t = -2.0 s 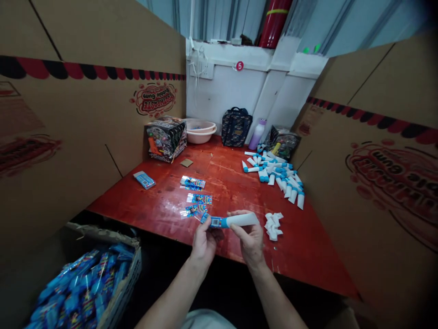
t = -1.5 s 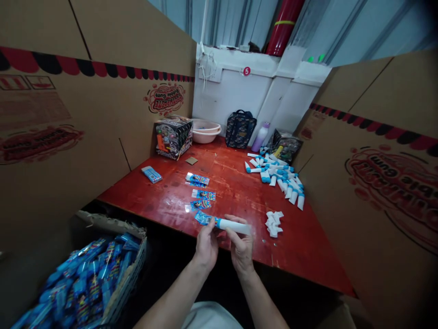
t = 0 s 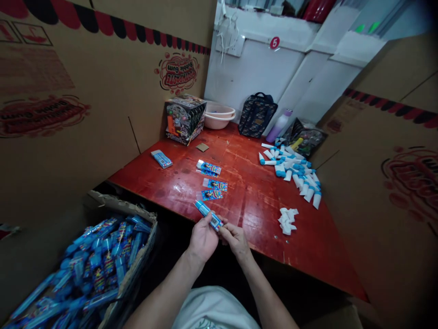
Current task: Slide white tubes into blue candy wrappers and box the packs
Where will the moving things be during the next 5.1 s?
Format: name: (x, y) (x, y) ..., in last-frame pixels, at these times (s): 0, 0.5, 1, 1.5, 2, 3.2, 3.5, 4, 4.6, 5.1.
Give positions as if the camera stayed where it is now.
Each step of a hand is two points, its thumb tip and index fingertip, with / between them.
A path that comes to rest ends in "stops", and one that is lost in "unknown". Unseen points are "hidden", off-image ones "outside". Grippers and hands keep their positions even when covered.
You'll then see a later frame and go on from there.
blue candy wrapper: (209, 216) (137, 219) hidden hidden hidden hidden hidden hidden hidden hidden
white tube with blue cap: (209, 216) (137, 219) hidden hidden hidden hidden hidden hidden hidden hidden
blue candy wrapper: (211, 195) (207, 196) (214, 230) (245, 212) (254, 192) (231, 200) (218, 208) (222, 214) (219, 212) (215, 211)
white tube with blue cap: hidden hidden hidden hidden hidden (257, 197) (260, 209) (252, 227) (246, 225) (234, 225)
left hand: (213, 213)/(215, 215) (153, 219)/(146, 212) (181, 227)/(178, 216) (252, 207)/(247, 209) (261, 184)/(257, 191) (235, 196)/(236, 200) (221, 206)/(223, 209) (219, 210)/(222, 214) (224, 213)/(228, 216) (221, 215)/(230, 211)
right hand: (220, 227)/(218, 237) (207, 206)/(208, 195) (220, 229)/(214, 229) (252, 216)/(252, 220) (265, 189)/(265, 195) (253, 199)/(253, 192) (262, 207)/(258, 201) (251, 229)/(254, 218) (248, 229)/(251, 220) (239, 227)/(236, 222)

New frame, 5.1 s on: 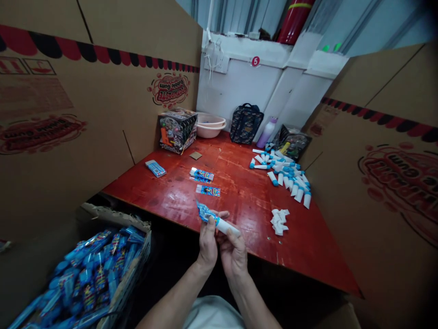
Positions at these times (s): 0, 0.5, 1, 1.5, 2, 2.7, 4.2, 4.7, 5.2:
blue candy wrapper: (207, 215) (205, 207) (201, 213) (205, 218) (203, 216) (124, 224) hidden hidden hidden
white tube with blue cap: (224, 227) (222, 223) (217, 223) (208, 222) (203, 216) (124, 224) hidden hidden hidden
blue candy wrapper: (209, 191) (209, 191) (209, 191) (209, 191) (209, 191) (206, 190) (243, 201) (242, 184) (241, 183)
left hand: (211, 217)/(220, 213) (210, 213)/(218, 210) (211, 217)/(215, 215) (211, 219)/(214, 221) (211, 221)/(216, 224) (146, 222)/(143, 215) (249, 197)/(249, 197) (244, 177)/(242, 184) (241, 178)/(240, 182)
right hand: (229, 229)/(227, 223) (221, 225)/(222, 222) (214, 225)/(215, 227) (215, 231)/(214, 238) (212, 230)/(211, 241) (213, 197)/(213, 192) (249, 201)/(246, 205) (255, 174)/(254, 179) (282, 171)/(279, 171)

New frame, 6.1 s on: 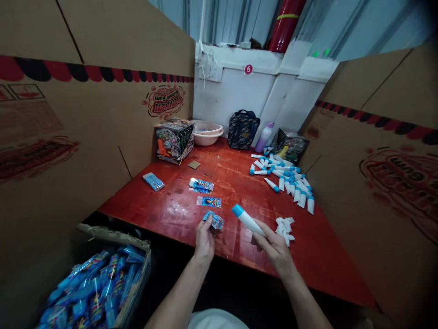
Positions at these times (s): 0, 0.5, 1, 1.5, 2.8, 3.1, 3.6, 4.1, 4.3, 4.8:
blue candy wrapper: (214, 220) (220, 223) (221, 223) (231, 225) (110, 253) hidden hidden hidden hidden hidden
white tube with blue cap: (248, 220) (240, 240) (238, 243) (235, 231) (110, 253) hidden hidden hidden hidden hidden
blue candy wrapper: (209, 202) (209, 202) (209, 202) (209, 202) (207, 203) (209, 217) (212, 228) (233, 229) (239, 221) (245, 193)
left hand: (213, 215)/(213, 217) (218, 219)/(217, 221) (222, 222)/(224, 224) (238, 234)/(239, 239) (121, 253)/(104, 248) (166, 244)/(165, 233) (191, 244)/(190, 234) (233, 224)/(232, 224) (244, 217)/(244, 220) (249, 189)/(248, 193)
right hand: (253, 236)/(247, 220) (251, 254)/(244, 237) (247, 259)/(241, 240) (238, 241)/(234, 245) (213, 209)/(212, 204) (218, 215)/(217, 220) (217, 230)/(217, 235) (237, 231)/(235, 234) (242, 218)/(242, 226) (249, 192)/(250, 200)

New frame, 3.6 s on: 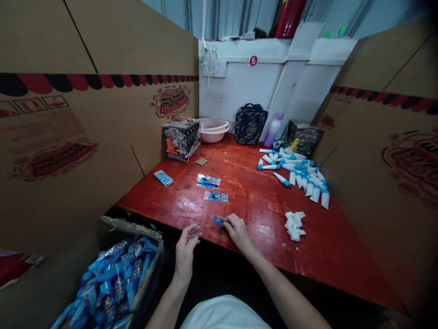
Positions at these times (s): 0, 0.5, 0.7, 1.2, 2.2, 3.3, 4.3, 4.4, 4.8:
blue candy wrapper: (218, 220) (242, 219) (249, 210) (253, 180) (243, 181) (238, 218) (243, 212) (237, 214) (228, 219)
white tube with blue cap: (282, 179) (282, 179) (282, 179) (282, 179) (271, 188) (262, 223) (248, 228) (245, 230) (238, 231)
left hand: (198, 234)/(197, 225) (238, 216)/(237, 216) (249, 209)/(249, 212) (255, 182)/(255, 187) (244, 181)/(242, 184) (238, 212)/(237, 215) (247, 222)/(253, 226) (243, 220)/(246, 219) (234, 217)/(235, 218)
right hand: (223, 222)/(223, 227) (242, 222)/(241, 225) (248, 210)/(248, 218) (255, 185)/(256, 193) (270, 183)/(266, 180) (264, 228)/(274, 219) (248, 233)/(244, 236) (245, 233)/(244, 240) (242, 238)/(242, 247)

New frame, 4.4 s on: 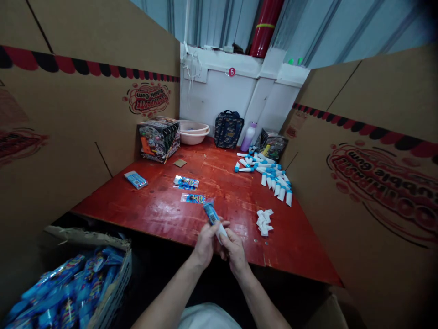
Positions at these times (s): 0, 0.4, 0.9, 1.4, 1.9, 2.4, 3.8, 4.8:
blue candy wrapper: (211, 213) (204, 218) (194, 222) (187, 218) (174, 220) hidden hidden hidden
white tube with blue cap: (220, 229) (213, 231) (199, 230) (187, 219) (173, 220) hidden hidden hidden
blue candy wrapper: (194, 197) (194, 197) (194, 197) (194, 197) (194, 197) (188, 212) (238, 199) (222, 203)
white tube with blue cap: (289, 196) (289, 196) (289, 196) (289, 196) (289, 196) (289, 196) (289, 196) (251, 204)
left hand: (218, 219)/(221, 218) (209, 217)/(210, 218) (198, 220)/(203, 226) (191, 221)/(202, 226) (181, 223)/(184, 226) (93, 266)/(99, 260) (241, 192)/(239, 200) (220, 195)/(221, 201)
right hand: (219, 232)/(218, 240) (217, 237)/(217, 246) (203, 235)/(203, 246) (192, 233)/(196, 246) (190, 231)/(191, 241) (197, 213)/(192, 211) (239, 199)/(240, 207) (256, 210)/(254, 200)

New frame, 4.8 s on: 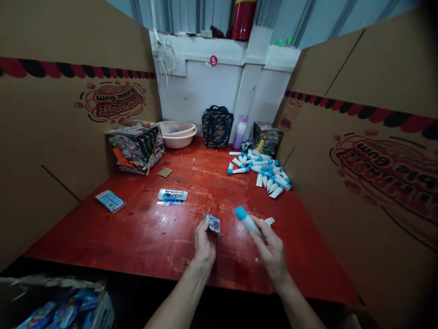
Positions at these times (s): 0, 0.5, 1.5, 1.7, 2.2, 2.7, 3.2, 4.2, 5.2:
blue candy wrapper: (213, 223) (201, 245) (195, 240) (196, 232) (188, 234) (179, 244) (177, 260) hidden hidden
white tube with blue cap: (248, 221) (221, 256) (217, 251) (217, 249) (206, 248) (194, 254) (182, 257) hidden hidden
blue candy wrapper: (173, 195) (173, 195) (173, 195) (173, 195) (173, 195) (173, 195) (173, 195) (169, 196) (210, 218)
left hand: (209, 215)/(212, 221) (195, 235)/(200, 238) (206, 239)/(217, 242) (210, 243)/(217, 246) (200, 242)/(208, 240) (189, 247)/(197, 250) (178, 246)/(180, 246) unknown
right hand: (254, 232)/(251, 217) (241, 274)/(225, 258) (225, 262)/(218, 247) (216, 254)/(213, 243) (203, 251)/(207, 249) (200, 262)/(203, 271) (189, 275)/(195, 284) (177, 201)/(174, 199) (210, 226)/(212, 226)

